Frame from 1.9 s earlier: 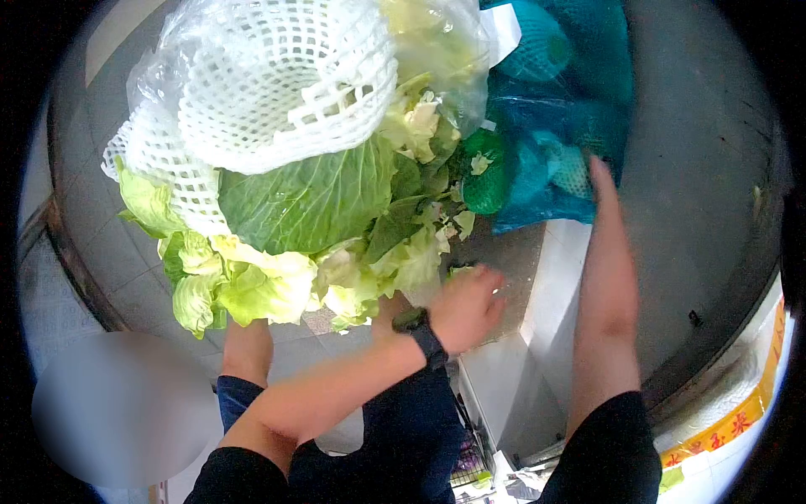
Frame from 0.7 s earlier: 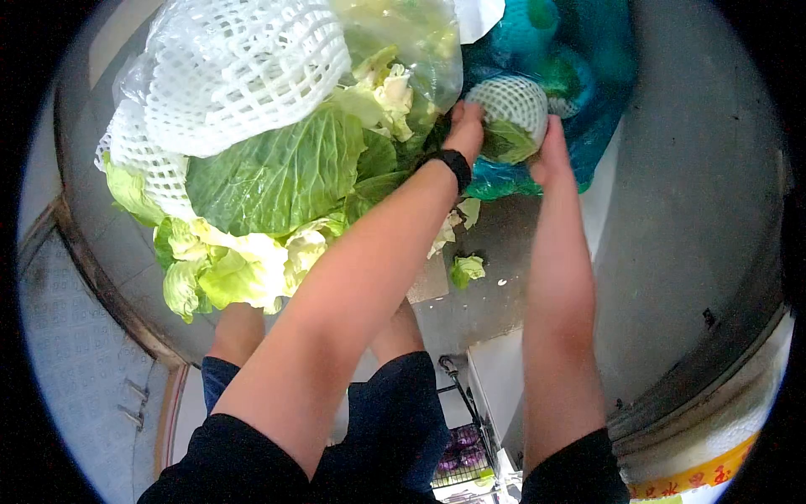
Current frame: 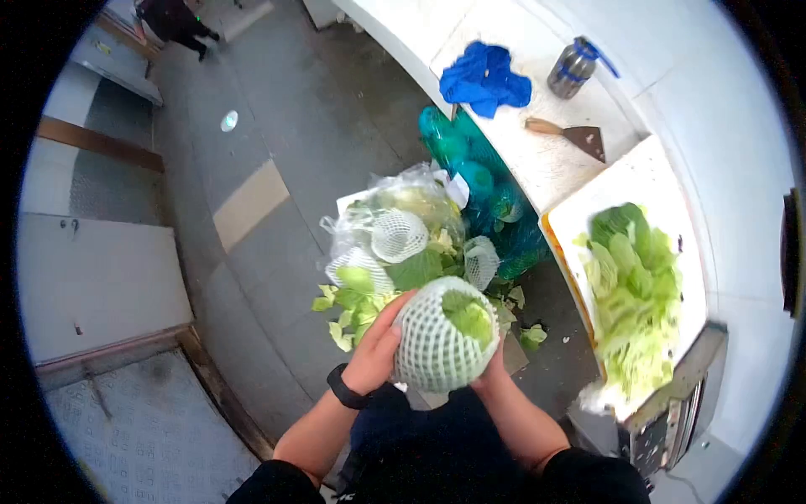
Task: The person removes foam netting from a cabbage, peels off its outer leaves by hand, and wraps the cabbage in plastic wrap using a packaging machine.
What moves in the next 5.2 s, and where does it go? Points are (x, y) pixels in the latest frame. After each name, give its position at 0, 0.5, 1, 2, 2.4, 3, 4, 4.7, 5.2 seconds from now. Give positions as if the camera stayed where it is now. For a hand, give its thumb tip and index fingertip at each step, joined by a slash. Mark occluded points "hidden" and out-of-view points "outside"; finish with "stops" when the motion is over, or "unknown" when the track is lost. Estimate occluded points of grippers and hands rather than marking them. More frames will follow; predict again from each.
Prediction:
green cabbage: (447, 333) outside outside (537, 500) (541, 482) (531, 485) (617, 485) outside outside
white foam net sleeve: (441, 340) (429, 503) outside (550, 503) (556, 486) (537, 500) (413, 400) (428, 410) (428, 410)
left hand: (406, 327)/(415, 288) outside outside outside outside/(607, 495) outside (432, 405)/(462, 356) outside (629, 446)/(645, 428)
right hand: (495, 314)/(455, 301) outside/(437, 486) outside outside/(562, 483) (576, 491)/(562, 475) (576, 479)/(558, 465) (637, 503)/(643, 462) outside/(615, 484) outside/(592, 492)

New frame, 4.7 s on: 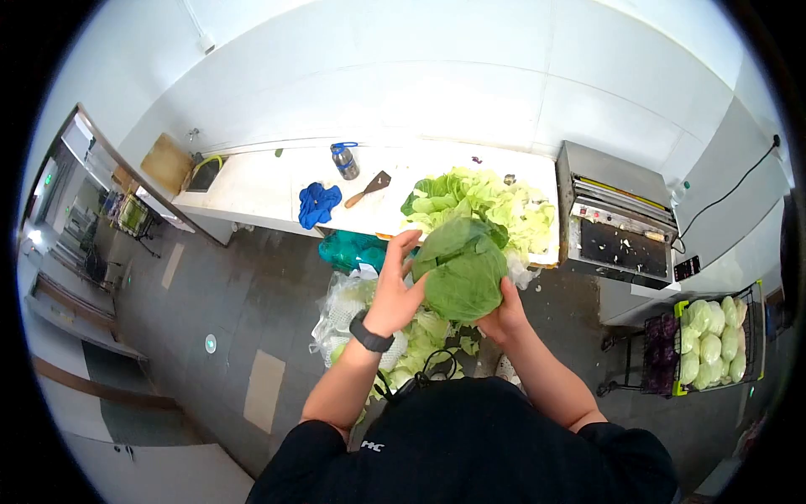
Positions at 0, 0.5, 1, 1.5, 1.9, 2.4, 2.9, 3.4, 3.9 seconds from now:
green cabbage: (461, 268) (459, 297) (475, 276) (440, 283) (459, 284) (461, 266) (436, 291) (429, 296) (420, 290)
large dark green cabbage leaf: hidden (412, 234) (362, 273) (350, 335) (350, 335) hidden hidden hidden hidden
left hand: (435, 270)/(417, 230) (400, 237)/(399, 226) (358, 286)/(354, 276) (369, 299)/(375, 275) (404, 308)/(405, 289) (406, 309)/(385, 261) (409, 330)/(390, 269) (393, 312)/(382, 307) (388, 307)/(374, 290)
right hand: (506, 270)/(464, 259) (508, 291)/(465, 278) (520, 262)/(473, 247) (485, 264)/(443, 255) (504, 268)/(454, 264) (509, 260)/(458, 248) (474, 281)/(452, 263) (471, 276)/(436, 268) (465, 273)/(425, 264)

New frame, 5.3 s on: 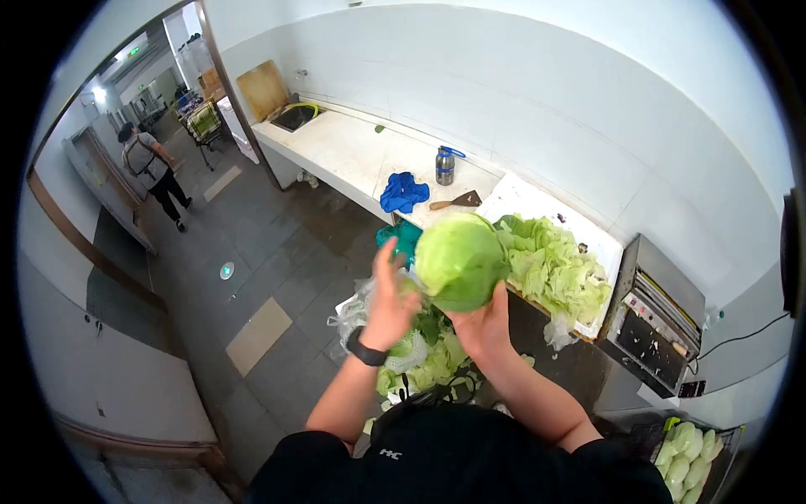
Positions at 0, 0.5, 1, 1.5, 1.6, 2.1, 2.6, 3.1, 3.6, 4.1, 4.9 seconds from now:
green cabbage: (461, 261) (480, 302) (497, 301) (492, 302) (487, 301) (472, 287) (471, 302) (478, 295) (427, 293) (457, 315) (462, 307)
green cabbage leaf: hidden hidden (495, 337) (419, 328) (403, 325) (339, 367) (339, 367) hidden hidden hidden hidden
left hand: (409, 281)/(389, 240) (465, 293)/(453, 252) (464, 343)/(465, 327) (391, 320)/(393, 312) (369, 313)/(368, 307) (435, 335)/(409, 276) (423, 311)/(421, 286) (383, 275)/(381, 267) (380, 304)/(404, 278) (445, 327)/(455, 306) (446, 330)/(451, 319)
right hand: (506, 271)/(470, 255) (513, 290)/(484, 280) (537, 299)/(506, 286) (539, 299)/(499, 274) (531, 298)/(494, 274) (521, 289)/(482, 266) (518, 297)/(477, 279) (513, 291)/(462, 273) (501, 278)/(481, 266) (484, 303)/(464, 292) (499, 291)/(466, 286)

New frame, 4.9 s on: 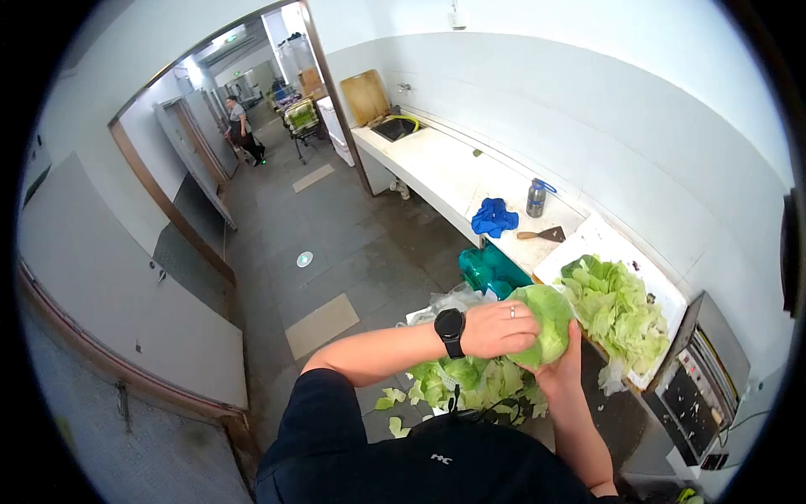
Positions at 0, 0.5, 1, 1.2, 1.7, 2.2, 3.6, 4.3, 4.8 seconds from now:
green cabbage: (538, 325) (534, 321) (521, 315) (528, 320) (538, 321) (560, 306) (574, 306) (569, 309) (586, 296)
green cabbage leaf: hidden (478, 331) (458, 299) (470, 299) (480, 337) (482, 356) stops
left hand: (521, 341)/(529, 331) (484, 349)/(476, 322) (494, 336)/(495, 295) (499, 331)/(495, 314) (494, 335)/(488, 321) (469, 327)/(459, 322) (573, 317)/(575, 291) (562, 310)/(569, 300) (527, 362)/(537, 352)
right hand: (572, 318)/(543, 309) (575, 312)/(536, 302) (558, 317)/(545, 296) (551, 321)/(552, 295) (577, 315)/(543, 307) (597, 311)/(559, 290) (591, 295)/(560, 289) (595, 292)/(566, 287) (614, 286)/(582, 278)

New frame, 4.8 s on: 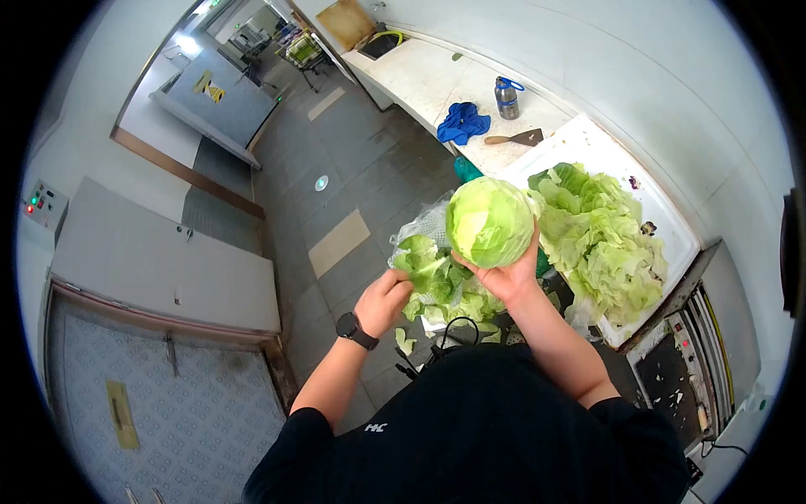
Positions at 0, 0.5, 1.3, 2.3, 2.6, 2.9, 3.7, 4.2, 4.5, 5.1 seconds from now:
green cabbage: (490, 222) (449, 231) (461, 236) (451, 239) (446, 246) (444, 258) (438, 256) (439, 265) (446, 259) (456, 251)
left hand: (407, 292)/(410, 284) (412, 245)/(435, 223) (395, 250)/(401, 236) (407, 249)/(403, 210) (396, 259)/(407, 223) (386, 259)/(402, 241) (416, 249)/(411, 231) (404, 189)/(402, 188) (406, 201)/(405, 191) (406, 227)/(407, 205)
right hand: (536, 211)/(486, 197) (502, 216)/(471, 200) (505, 234)/(473, 217) (515, 223)/(462, 204) (510, 220)/(453, 208) (500, 216)/(441, 215) (483, 214)/(440, 221) (481, 221)/(438, 230) (490, 219)/(446, 227) (513, 218)/(461, 204)

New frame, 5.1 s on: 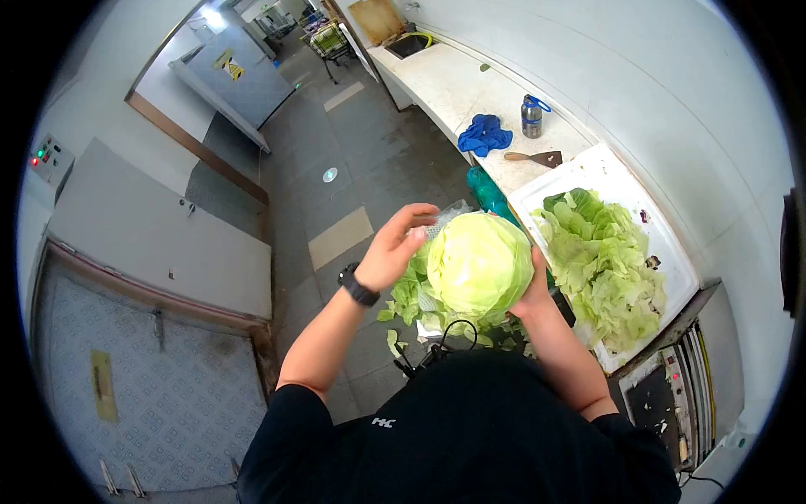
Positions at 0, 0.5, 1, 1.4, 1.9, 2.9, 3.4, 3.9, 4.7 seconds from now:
green cabbage: (479, 265) (478, 268) (488, 260) (491, 259) (489, 260) (486, 266) (493, 269) (487, 266) (435, 282)
left hand: (432, 234)/(434, 212) (438, 265)/(430, 239) (423, 249)/(421, 232) (442, 256)/(442, 238) (441, 241)/(437, 224) (439, 242)/(437, 226) (447, 245)/(440, 255) (416, 242)/(418, 234) (392, 257)/(406, 230)
right hand: (540, 240)/(487, 219) (538, 244)/(482, 221) (543, 242)/(492, 224) (546, 242)/(497, 222) (546, 243)/(496, 222) (540, 247)/(491, 232) (546, 251)/(496, 236) (541, 253)/(499, 234) (493, 282)/(465, 253)

